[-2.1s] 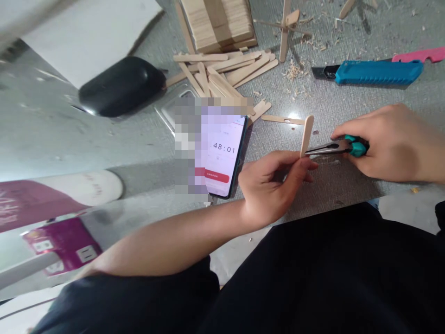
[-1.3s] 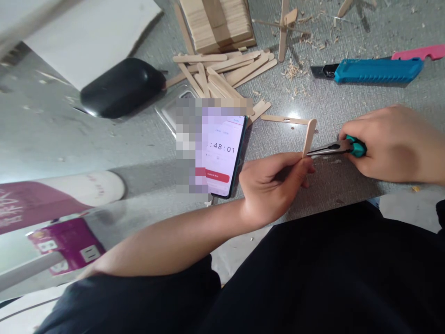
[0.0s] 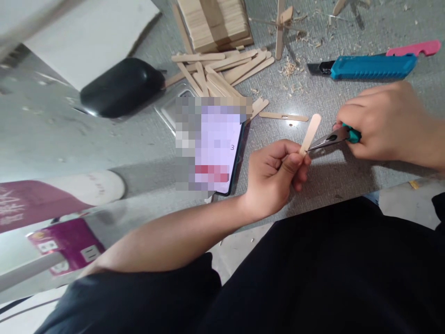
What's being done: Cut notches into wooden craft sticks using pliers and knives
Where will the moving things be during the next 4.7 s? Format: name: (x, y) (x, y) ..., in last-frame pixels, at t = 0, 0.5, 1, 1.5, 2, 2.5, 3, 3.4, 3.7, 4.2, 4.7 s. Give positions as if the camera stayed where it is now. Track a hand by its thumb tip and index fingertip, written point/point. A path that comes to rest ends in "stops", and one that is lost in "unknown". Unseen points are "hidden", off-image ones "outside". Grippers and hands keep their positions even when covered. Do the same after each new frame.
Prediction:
teal-handled needle-nose pliers: (343, 134) (350, 124) (343, 126) (345, 132) (343, 134) stops
notched wooden craft stick: (305, 148) (301, 161) (300, 144) stops
left hand: (315, 149)/(305, 167) (320, 164)/(297, 183) (301, 147)/(308, 158) (310, 153)/(312, 156) (310, 153)/(311, 159) (309, 150)/(309, 160) (310, 150)/(309, 157) (310, 151)/(308, 154) (308, 152)/(307, 154) (308, 152)/(308, 151) (307, 153)/(312, 150)
right hand: (346, 134)/(349, 134) (339, 115)/(346, 116) (342, 129)/(345, 126) (346, 140)/(350, 137) (346, 141)/(353, 138) (343, 142)/(351, 141) (342, 143)/(352, 142) (344, 141)/(355, 139) (341, 144)/(353, 141) (340, 144)/(351, 142) (339, 147)/(351, 141)

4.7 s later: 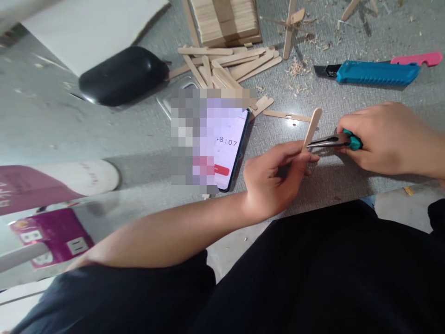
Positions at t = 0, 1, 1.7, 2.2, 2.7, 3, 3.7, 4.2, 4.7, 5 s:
teal-handled needle-nose pliers: (343, 139) (343, 140) (346, 142) (346, 133) (349, 114) (344, 121) (349, 127) (355, 136) (356, 140) (355, 141)
notched wooden craft stick: (306, 146) (308, 149) (312, 158) (309, 150) (301, 140) (301, 139) (310, 142) (319, 152) (322, 158) (322, 159)
left hand: (309, 153)/(314, 151) (320, 151)/(309, 163) (324, 160)/(312, 173) (326, 146)/(306, 165) (317, 139)/(304, 153) (315, 140)/(305, 152) (313, 138)/(310, 150) (322, 155)/(304, 163) (319, 156)/(310, 163) (315, 152)/(308, 162)
right hand: (340, 150)/(352, 145) (349, 148)/(350, 146) (348, 149)/(356, 145) (345, 140)/(348, 137) (345, 118)/(349, 115) (343, 122)/(343, 119) (348, 134)/(357, 134) (346, 147)/(367, 147) (350, 151)/(368, 150) (349, 152)/(365, 151)

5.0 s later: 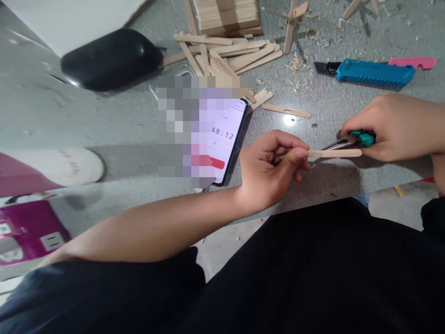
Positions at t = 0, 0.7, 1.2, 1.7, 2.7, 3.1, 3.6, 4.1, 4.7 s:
teal-handled needle-nose pliers: (352, 139) (351, 140) (352, 143) (352, 146) (349, 144) (354, 135) (348, 107) (338, 122) (338, 127)
notched wooden craft stick: (319, 154) (319, 152) (321, 157) (322, 159) (321, 158) (317, 147) (298, 129) (305, 134) (307, 137)
left hand: (313, 146)/(306, 157) (312, 144)/(306, 156) (315, 154)/(311, 160) (316, 156)/(312, 162) (321, 154)/(313, 174) (313, 145)/(309, 165) (307, 125)/(297, 146) (314, 136)/(303, 150) (325, 146)/(311, 157)
right hand: (345, 151)/(360, 150) (343, 153)/(358, 151) (343, 156)/(358, 154) (345, 157)/(359, 158) (348, 152)/(352, 152) (344, 141)/(350, 141) (346, 112)/(342, 106) (336, 125)/(333, 122) (336, 131)/(334, 129)

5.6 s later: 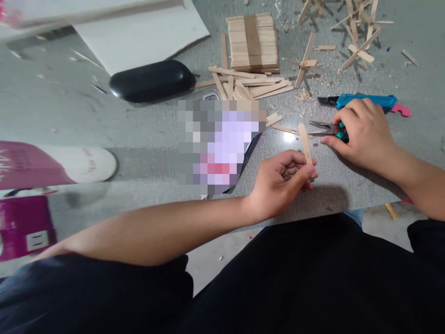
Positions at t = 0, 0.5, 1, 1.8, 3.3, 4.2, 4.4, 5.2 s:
notched wooden craft stick: (308, 158) (311, 154) (310, 154) (308, 151) (313, 156) (316, 154) stops
notched wooden craft stick: (291, 131) (291, 131) (299, 140) (291, 119) (316, 164) (329, 163) (330, 165) (334, 163)
left hand: (328, 165)/(311, 168) (328, 166)/(315, 164) (324, 164)/(314, 166) (322, 164)/(310, 166) (317, 160)/(312, 176) (315, 159)/(312, 172) (317, 158)/(313, 172) (319, 157)/(313, 170)
right hand: (322, 138)/(334, 128) (305, 132)/(312, 137) (313, 132)/(311, 139) (297, 114)/(299, 121) (318, 156)/(317, 159) (330, 153)/(324, 163) (330, 156)/(322, 167) (333, 154)/(324, 163)

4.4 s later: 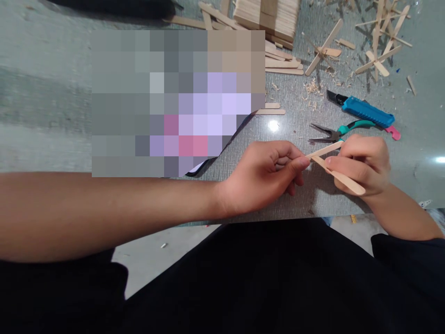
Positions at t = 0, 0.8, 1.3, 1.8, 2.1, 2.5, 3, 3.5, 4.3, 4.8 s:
notched wooden craft stick: (312, 155) (311, 154) (311, 155) (311, 151) (280, 129) (294, 135) (301, 152) (299, 146) (309, 147) (311, 151)
notched wooden craft stick: (336, 173) (338, 171) (335, 167) (369, 186) (323, 165) (305, 164) stops
left hand: (311, 160)/(305, 175) (314, 160)/(305, 172) (306, 161)/(302, 175) (310, 156)/(301, 171) (309, 134)/(275, 161) (307, 146)/(303, 158) (307, 160)/(300, 185) (303, 153)/(311, 162) (312, 160)/(308, 167) (310, 164)/(310, 174)
right hand: (328, 162)/(318, 171) (333, 161)/(321, 168) (322, 157)/(317, 163) (310, 179)/(310, 163) (319, 164)/(317, 166) (310, 164)/(311, 162) (303, 155)/(301, 156) (339, 125)/(337, 134) (325, 134)/(332, 122) (305, 154)/(306, 152)

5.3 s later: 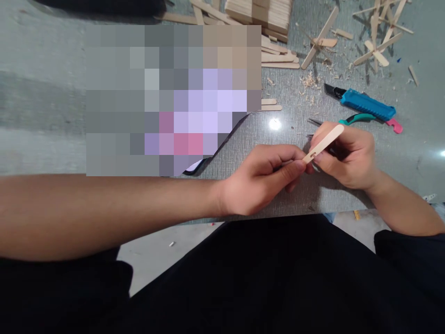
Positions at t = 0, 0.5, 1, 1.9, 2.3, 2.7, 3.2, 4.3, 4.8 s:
teal-handled needle-nose pliers: (341, 123) (341, 123) (337, 130) (330, 141) (329, 141) (325, 145) (321, 147) (335, 148) (336, 150)
notched wooden craft stick: (312, 154) (309, 147) (300, 139) (300, 134) (300, 132) (297, 136) (295, 144) (304, 148) (305, 150)
left hand: (309, 165)/(306, 179) (308, 159)/(307, 172) (308, 154)/(304, 161) (310, 148)/(304, 160) (313, 147)/(305, 158) (313, 155)/(301, 163) (319, 163)/(304, 170) (314, 139)/(289, 147) (313, 144)/(291, 149)
right hand: (306, 158)/(311, 163) (320, 152)/(327, 130) (339, 138)/(328, 127) (315, 150)/(317, 143) (314, 150)/(316, 143) (312, 152)/(314, 148) (311, 152)/(311, 149) (320, 154)/(326, 155) (324, 153)/(331, 157)

